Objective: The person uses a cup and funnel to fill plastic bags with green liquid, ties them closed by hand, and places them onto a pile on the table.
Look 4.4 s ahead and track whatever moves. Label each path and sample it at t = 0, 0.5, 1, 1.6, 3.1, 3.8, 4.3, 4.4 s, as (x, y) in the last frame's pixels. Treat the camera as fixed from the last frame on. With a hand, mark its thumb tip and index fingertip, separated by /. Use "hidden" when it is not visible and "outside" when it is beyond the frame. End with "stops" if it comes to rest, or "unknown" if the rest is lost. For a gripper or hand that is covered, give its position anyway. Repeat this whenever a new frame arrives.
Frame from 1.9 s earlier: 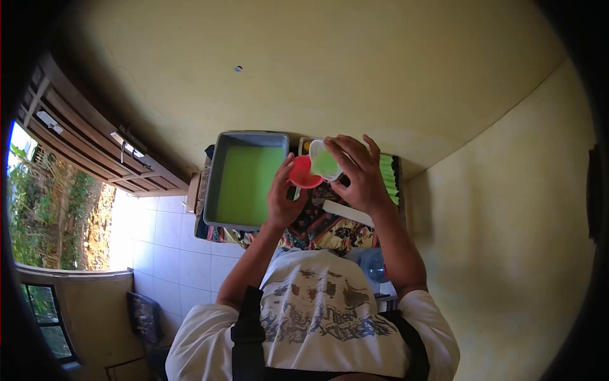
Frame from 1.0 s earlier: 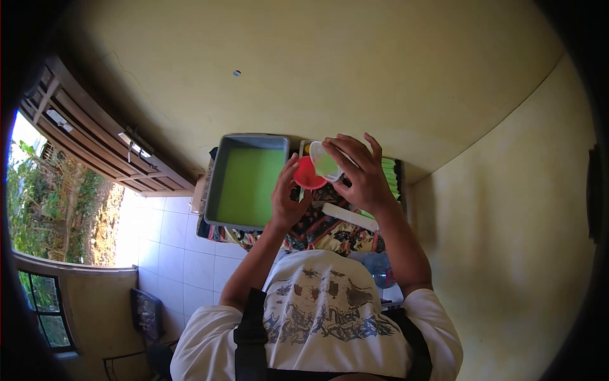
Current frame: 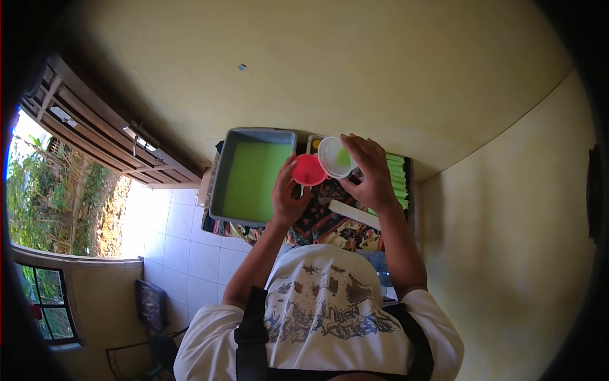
pink plastic funnel: (309, 170) (313, 165) (313, 163) (301, 164) hidden (323, 184) stops
translucent plastic cup: (337, 157) (330, 149) (343, 138) (321, 187) hidden hidden hidden hidden
narrow clear plastic bag: (299, 191) (301, 185) (300, 182) (291, 181) (311, 190) (332, 188) (343, 193) (343, 194)
left hand: (306, 186)/(296, 160) (310, 179)/(299, 153) (309, 176)/(298, 149) (302, 175)/(281, 150) (313, 179)/(291, 153) (331, 190)/(333, 183) (339, 193)/(342, 188) (339, 193)/(342, 187)
right hand: (339, 176)/(344, 138) (336, 167)/(328, 135) (339, 158)/(360, 116) (318, 203)/(327, 173) (310, 188)/(309, 176) (330, 181)/(332, 184) (348, 188)/(345, 188) (351, 187)/(348, 187)

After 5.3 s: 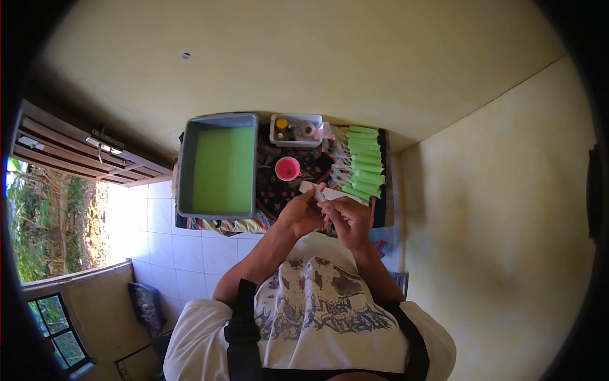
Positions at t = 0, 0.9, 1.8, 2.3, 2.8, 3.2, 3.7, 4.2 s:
narrow clear plastic bag: (320, 197) (328, 173) (331, 179) (345, 159) (339, 176) (331, 175) (323, 174) (308, 189)
left hand: (311, 184)/(321, 186) (322, 194)/(321, 191) (325, 172)/(323, 180) (330, 170)/(327, 172) (337, 169)/(345, 160) (332, 166)/(334, 157) (318, 175)/(315, 164) (310, 173)/(310, 165)
right hand: (327, 205)/(323, 203) (330, 173)/(331, 163) (332, 194)/(334, 188) (339, 173)/(341, 168) (343, 159)/(337, 154) (331, 162)/(331, 155) (323, 174)/(326, 165) (319, 172)/(311, 169)

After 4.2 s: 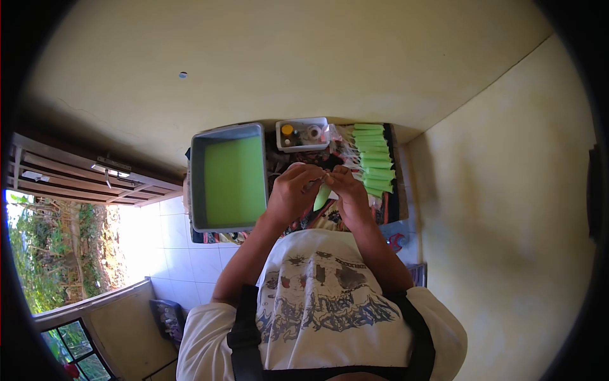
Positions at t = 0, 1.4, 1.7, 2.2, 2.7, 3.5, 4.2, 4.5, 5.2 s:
narrow clear plastic bag: (322, 195) (300, 201) (310, 207) (368, 186) (401, 181) (375, 156) stops
narrow clear plastic bag: hidden hidden hidden hidden hidden hidden (317, 197) (312, 201) (294, 190)
left hand: (321, 180)/(321, 172) (299, 187)/(298, 184) (313, 183)/(311, 181) (372, 175)/(374, 173) (403, 164)/(401, 164) (343, 189)/(340, 186) (306, 205)/(309, 200) (296, 211)/(306, 208) (288, 186)/(287, 179)
right hand: (330, 178)/(322, 175) (301, 196)/(305, 191) (314, 197)/(318, 193) (365, 182)/(368, 176) (391, 178)/(395, 166) (372, 161)/(368, 153) (319, 200)/(320, 195) (318, 197)/(319, 195) (300, 186)/(299, 183)

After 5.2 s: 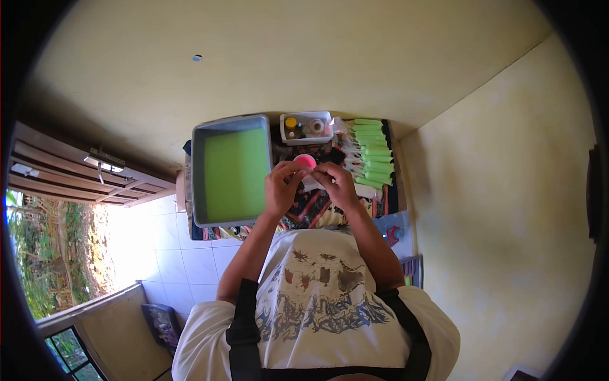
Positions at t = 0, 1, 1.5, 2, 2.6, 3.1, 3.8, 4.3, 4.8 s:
pink plastic funnel: (304, 163) (314, 152) (322, 158) (293, 161) (269, 165) (249, 169) (210, 195) (199, 210) (193, 213)
translucent plastic cup: (304, 168) (304, 168) (304, 168) (304, 168) (304, 168) (304, 168) (283, 157) (247, 171) (234, 179)
narrow clear plastic bag: (310, 177) (299, 195) (299, 191) (279, 199) (262, 194) (253, 200) (225, 206) (205, 232) (202, 234)
left hand: (306, 173)/(304, 167) (299, 188)/(279, 170) (297, 186)/(281, 165) (275, 189)/(262, 170) (268, 186)/(244, 165) (255, 184)/(239, 169) (225, 205)/(203, 199) (213, 219)/(193, 215) (208, 221)/(185, 219)
right hand: (315, 174)/(314, 171) (321, 161)/(323, 157) (344, 169)/(343, 165) (307, 177)/(309, 172) (271, 184)/(270, 179) (269, 184)/(267, 162) (279, 168)/(290, 144) (250, 172)/(238, 160) (238, 190)/(232, 165)

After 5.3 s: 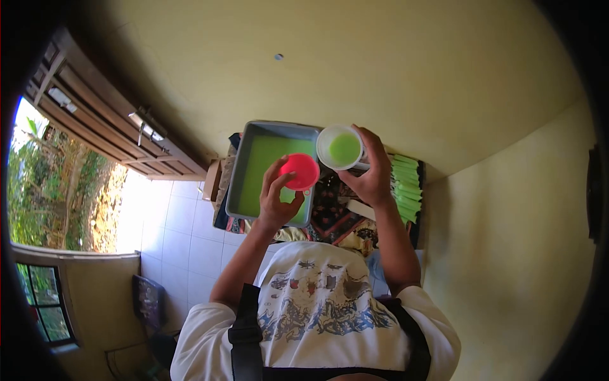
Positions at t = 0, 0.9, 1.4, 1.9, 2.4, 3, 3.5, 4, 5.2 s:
pink plastic funnel: (299, 172) (354, 158) (356, 155) (351, 152) (349, 150) (338, 148) (323, 161) (338, 170) (350, 182)
translucent plastic cup: (341, 149) (404, 146) (409, 143) (405, 140) (404, 137) (398, 133) (348, 183) stops
narrow clear plastic bag: (288, 195) (360, 181) (362, 179) (360, 175) (359, 172) (357, 173) (331, 182) (345, 190) (360, 201)
left hand: (298, 189)/(292, 171) (366, 175)/(369, 155) (367, 171)/(371, 151) (365, 168)/(369, 147) (363, 165)/(366, 145) (353, 162)/(352, 143) (339, 175)/(334, 153) (348, 184)/(341, 154) (365, 187)/(361, 176)
right hand: (339, 166)/(354, 127) (405, 163)/(408, 125) (410, 158)/(411, 121) (408, 153)/(406, 118) (408, 148)/(403, 115) (389, 151)/(409, 118) (343, 193)/(355, 174) (350, 198)/(371, 154) (354, 196)/(356, 185)

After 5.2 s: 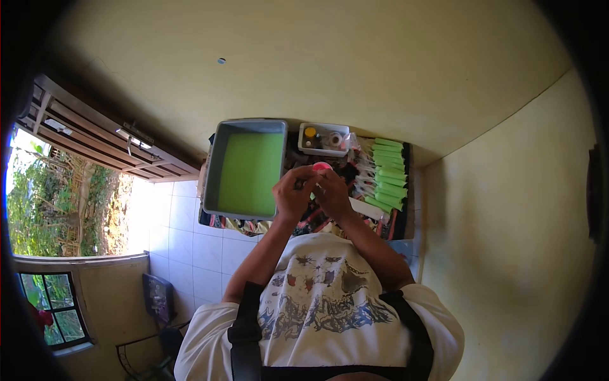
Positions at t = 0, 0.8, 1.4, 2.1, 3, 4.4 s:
narrow clear plastic bag: (312, 193) (325, 179) (325, 192) (359, 205) (377, 198) (350, 204)
left hand: (315, 178)/(309, 167) (324, 191)/(328, 178) (328, 196)/(332, 190) (353, 201)/(366, 205) (373, 200)/(368, 201) (348, 197)/(347, 192)
right hand: (309, 188)/(310, 176) (317, 180)/(316, 173) (335, 183)/(332, 192) (363, 197)/(359, 189) (372, 187)/(369, 181) (351, 201)/(353, 192)

